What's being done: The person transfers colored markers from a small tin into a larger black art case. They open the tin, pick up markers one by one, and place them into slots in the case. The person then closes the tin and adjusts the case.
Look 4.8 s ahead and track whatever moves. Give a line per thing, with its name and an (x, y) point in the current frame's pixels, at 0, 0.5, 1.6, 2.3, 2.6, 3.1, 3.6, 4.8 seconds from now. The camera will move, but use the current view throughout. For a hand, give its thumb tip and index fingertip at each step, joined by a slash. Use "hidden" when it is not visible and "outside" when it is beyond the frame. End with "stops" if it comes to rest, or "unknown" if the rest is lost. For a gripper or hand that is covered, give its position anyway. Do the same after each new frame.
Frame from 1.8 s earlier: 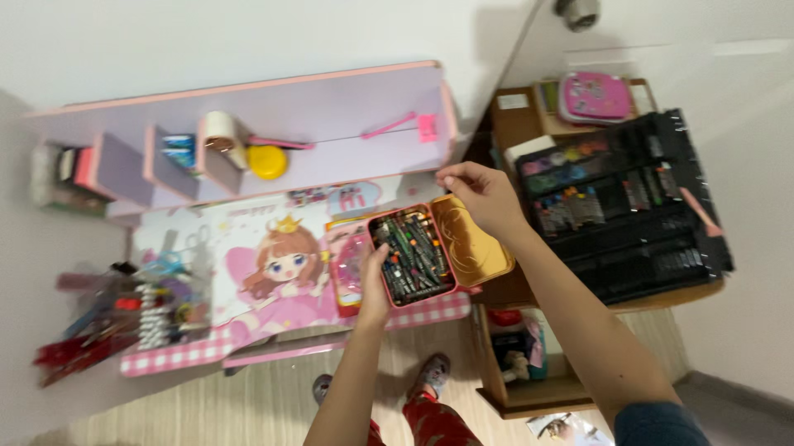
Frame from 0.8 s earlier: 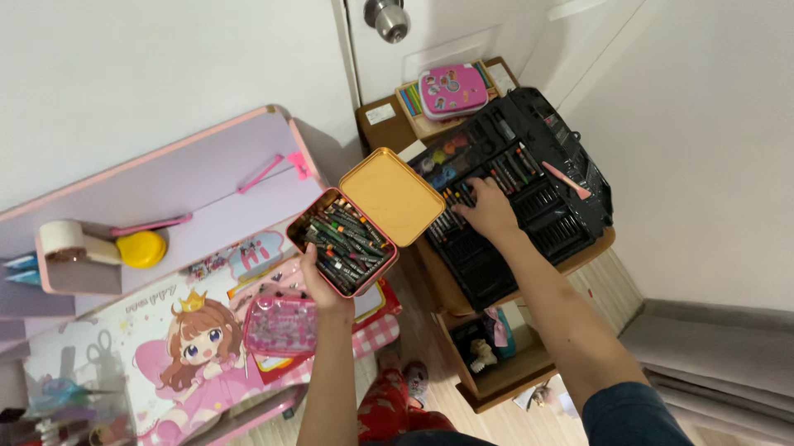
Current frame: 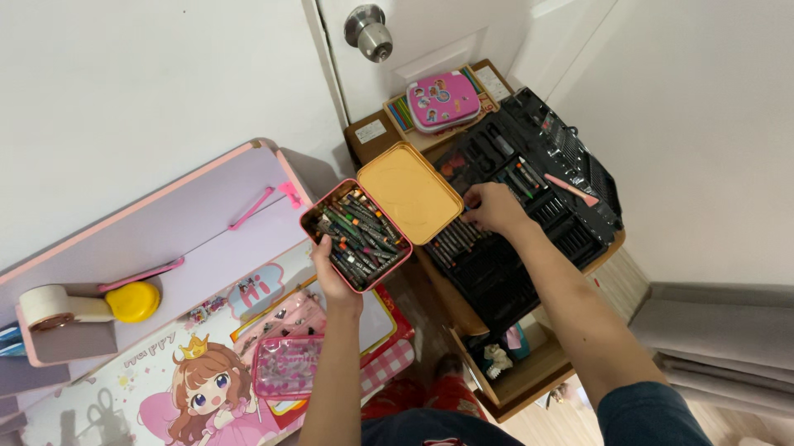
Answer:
red crayon tin with gold lid: (357, 235) (364, 237) (363, 240) (399, 232) (374, 228) (359, 231) stops
gray-wrapped crayon: hidden hidden (468, 236) (405, 222) hidden hidden hidden hidden
left hand: (325, 240)/(331, 221) (334, 243)/(337, 222) (332, 244)/(331, 221) (368, 230)/(368, 209) (345, 228)/(344, 208) (327, 235)/(327, 215) stops
right hand: (465, 220)/(467, 208) (457, 237)/(454, 208) (471, 220)/(471, 214) (417, 198)/(407, 175) (487, 162)/(482, 150) (456, 248)/(456, 219) (465, 234)/(462, 223) (467, 158)/(470, 148)

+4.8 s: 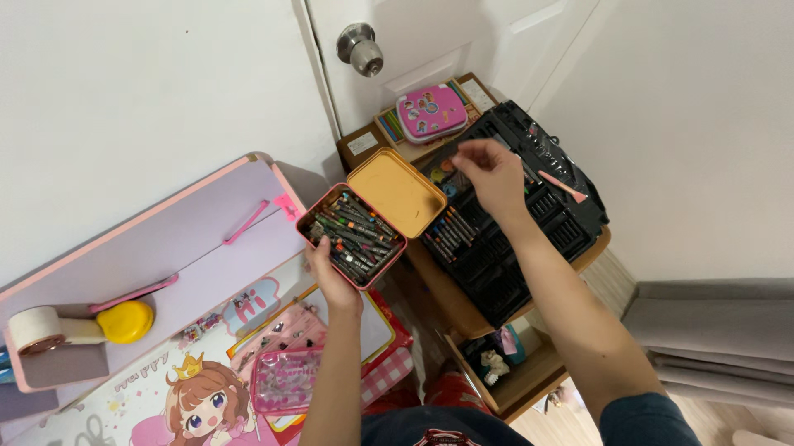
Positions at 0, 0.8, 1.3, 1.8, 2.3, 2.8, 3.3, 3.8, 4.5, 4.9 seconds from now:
red crayon tin with gold lid: (352, 237) (377, 233) (374, 236) (368, 238) (374, 236) (378, 235) (378, 236) (377, 236) (377, 234) (395, 232)
small bunch of crayons: hidden hidden hidden hidden hidden hidden (473, 242) (474, 240) (484, 230) (483, 192)
left hand: (323, 242)/(319, 223) (348, 235)/(343, 214) (345, 238)/(342, 218) (339, 241)/(335, 222) (344, 240)/(343, 221) (351, 237)/(348, 220) (350, 239)/(347, 221) (350, 239)/(347, 220) (350, 238)/(345, 220) (368, 236)/(359, 218)
right hand: (457, 159)/(460, 150) (478, 233)/(479, 219) (454, 226)/(470, 217) (459, 224)/(472, 224) (469, 232)/(478, 225) (479, 209)/(476, 210) (472, 257)/(477, 235) (471, 252)/(475, 241) (491, 209)/(482, 210) (491, 170)/(478, 173)

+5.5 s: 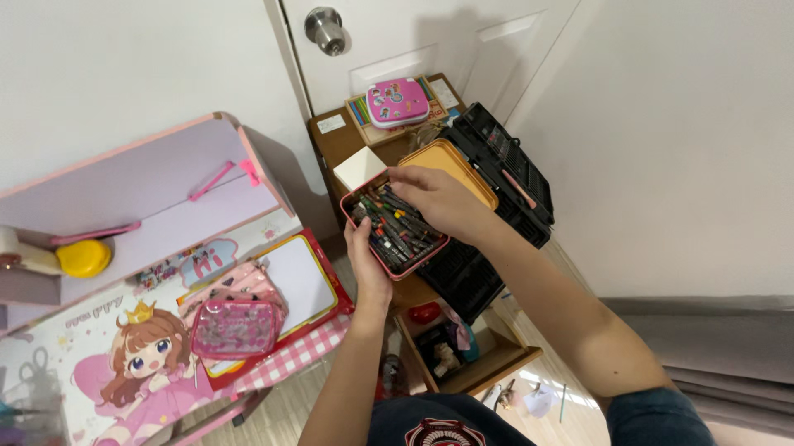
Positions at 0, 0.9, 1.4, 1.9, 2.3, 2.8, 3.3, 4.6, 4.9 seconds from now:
red crayon tin with gold lid: (393, 224) (375, 247) (305, 240) (311, 251) (312, 254) (308, 259) (311, 253) (314, 246) (313, 242)
small bunch of crayons: hidden hidden (423, 246) (420, 247) (418, 248) (414, 242) (417, 251) (443, 229) (439, 240)
left hand: (363, 221)/(361, 206) (346, 240)/(349, 227) (274, 248)/(281, 232) (280, 260)/(297, 240) (280, 265)/(297, 245) (278, 270)/(296, 250) (280, 265)/(298, 245) (287, 259)/(298, 238) (290, 257)/(299, 239)
right hand: (395, 186)/(387, 176) (384, 247)/(382, 233) (419, 235)/(424, 212) (414, 255)/(420, 231) (414, 248)/(415, 231) (409, 246)/(412, 236) (411, 247)/(411, 239) (452, 214)/(446, 211) (447, 225)/(441, 223)

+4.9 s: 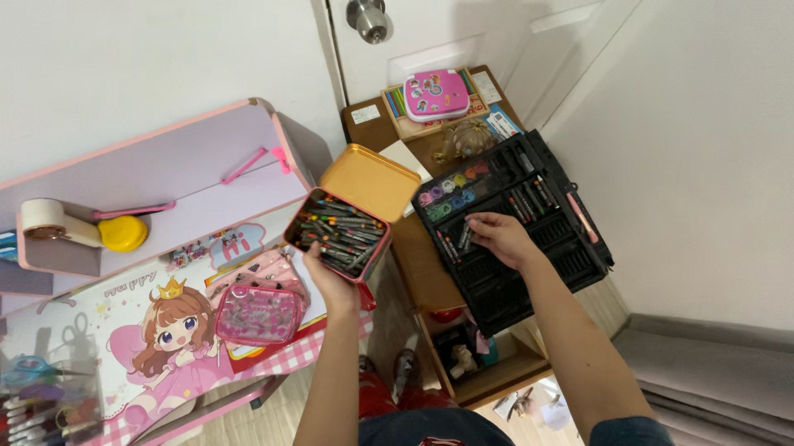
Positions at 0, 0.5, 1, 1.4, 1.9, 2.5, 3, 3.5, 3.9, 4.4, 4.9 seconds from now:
red crayon tin with gold lid: (337, 233) (380, 245) (381, 221) (395, 157) (392, 146) (396, 138) stops
small bunch of crayons: (465, 237) (467, 233) (465, 236) (461, 240) (464, 240) (455, 236) (459, 186) (403, 125) hidden hidden hidden
left hand: (313, 245)/(323, 227) (363, 258)/(361, 252) (365, 235)/(361, 226) (379, 166)/(359, 171) (371, 154)/(361, 170) (426, 216)/(409, 201) (447, 237)/(437, 208) (447, 240)/(441, 211) (438, 241)/(439, 209) stops
right hand: (475, 221)/(468, 219) (479, 222)/(476, 217) (477, 223)/(472, 220) (473, 226)/(467, 223) (473, 227)/(467, 225) (465, 220)/(462, 219) (464, 172)/(458, 168) (404, 129)/(403, 113) (443, 186)/(438, 186) (439, 238)/(443, 225) (453, 218)/(457, 217)

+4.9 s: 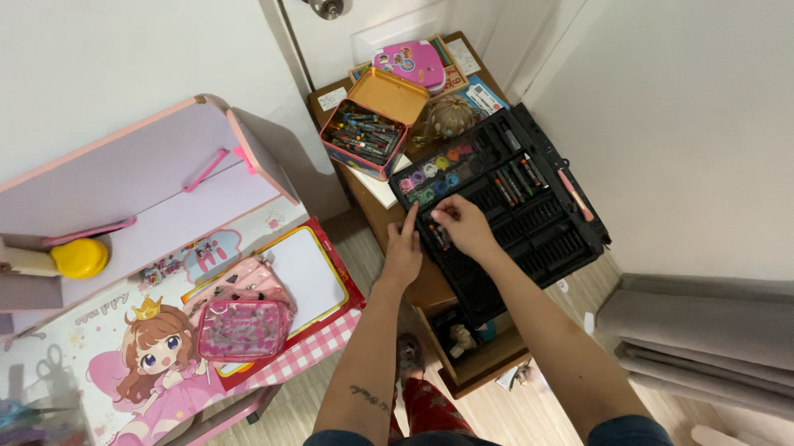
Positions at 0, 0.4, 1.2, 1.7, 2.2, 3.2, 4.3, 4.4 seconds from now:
pair of red-tipped crayons: (440, 235) (438, 236) (408, 145) (369, 114) hidden hidden hidden hidden
small bunch of crayons: (509, 188) (509, 188) (509, 188) (509, 188) (509, 188) (493, 199) stops
left hand: (415, 236)/(416, 203) (415, 238)/(416, 204) (423, 234)/(421, 207) (426, 234)/(421, 210) (430, 234)/(412, 223) (407, 233)/(403, 224) stops
right hand: (434, 213)/(438, 211) (438, 252)/(453, 250) (413, 154)/(422, 159) (377, 113)/(382, 105) (442, 156)/(444, 141) (491, 187)/(493, 165) (484, 191)/(490, 179) (483, 197)/(493, 175)

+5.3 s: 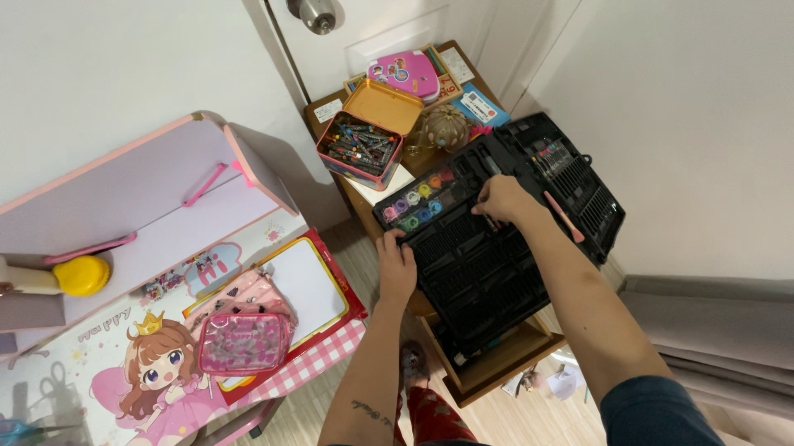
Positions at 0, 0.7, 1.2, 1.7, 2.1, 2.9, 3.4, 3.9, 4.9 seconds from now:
small bunch of crayons: (490, 216) (486, 213) (412, 145) (375, 134) hidden hidden hidden hidden hidden
right hand: (475, 214)/(484, 203) (475, 205)/(478, 203) (403, 143)/(409, 138) (379, 136)/(368, 118) (430, 141)/(417, 123) (489, 191)/(510, 187) (497, 189)/(498, 191) (504, 188)/(509, 192) (383, 139)/(383, 129)

